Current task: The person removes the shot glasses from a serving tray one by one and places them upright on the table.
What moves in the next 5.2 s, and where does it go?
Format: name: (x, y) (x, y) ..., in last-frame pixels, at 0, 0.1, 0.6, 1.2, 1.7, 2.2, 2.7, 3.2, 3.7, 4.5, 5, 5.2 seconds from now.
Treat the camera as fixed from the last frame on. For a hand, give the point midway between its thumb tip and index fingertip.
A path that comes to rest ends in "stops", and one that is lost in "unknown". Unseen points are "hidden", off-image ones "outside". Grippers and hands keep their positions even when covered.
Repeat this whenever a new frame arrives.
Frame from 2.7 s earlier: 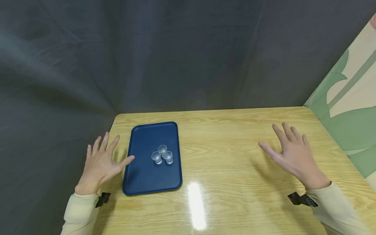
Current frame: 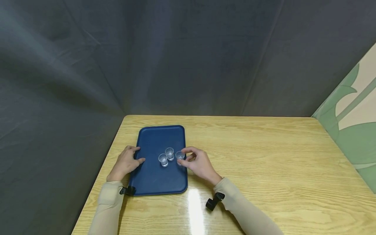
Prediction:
clear shot glass: (180, 157) (182, 157) (197, 154) (224, 150) (246, 149) (267, 148) (276, 149) stops
right hand: (184, 157) (186, 156) (201, 153) (229, 147) (251, 145) (272, 144) (281, 146) (281, 146) (286, 141) (237, 140) (201, 148) (193, 149)

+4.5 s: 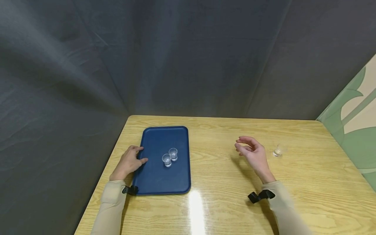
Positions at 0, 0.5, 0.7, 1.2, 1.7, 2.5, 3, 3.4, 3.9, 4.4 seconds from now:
clear shot glass: (173, 154) (173, 154) (173, 154) (173, 154) (173, 153) (174, 153) (178, 153) (191, 152) (213, 151) (234, 151)
right hand: (241, 141) (205, 149) (196, 150) (181, 153) (178, 154) (178, 153) (182, 152) (196, 150) (218, 149) (240, 149)

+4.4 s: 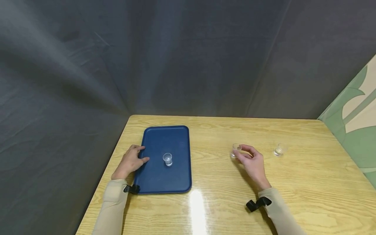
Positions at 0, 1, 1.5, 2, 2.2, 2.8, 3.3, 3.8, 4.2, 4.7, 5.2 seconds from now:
clear shot glass: (235, 151) (269, 153) stops
right hand: (240, 149) (275, 152) (278, 153) (276, 158) (267, 161) (232, 162) (206, 161) (184, 160) (173, 159) stops

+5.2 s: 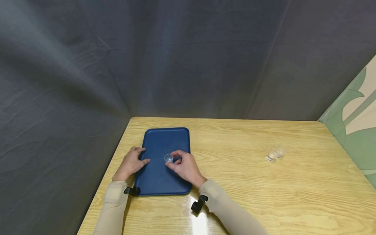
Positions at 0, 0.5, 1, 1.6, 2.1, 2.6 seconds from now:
clear shot glass: (169, 160) (175, 157) (193, 153) (229, 149) (256, 148) (265, 149)
right hand: (172, 160) (178, 156) (197, 151) (234, 146) (262, 144) (270, 146)

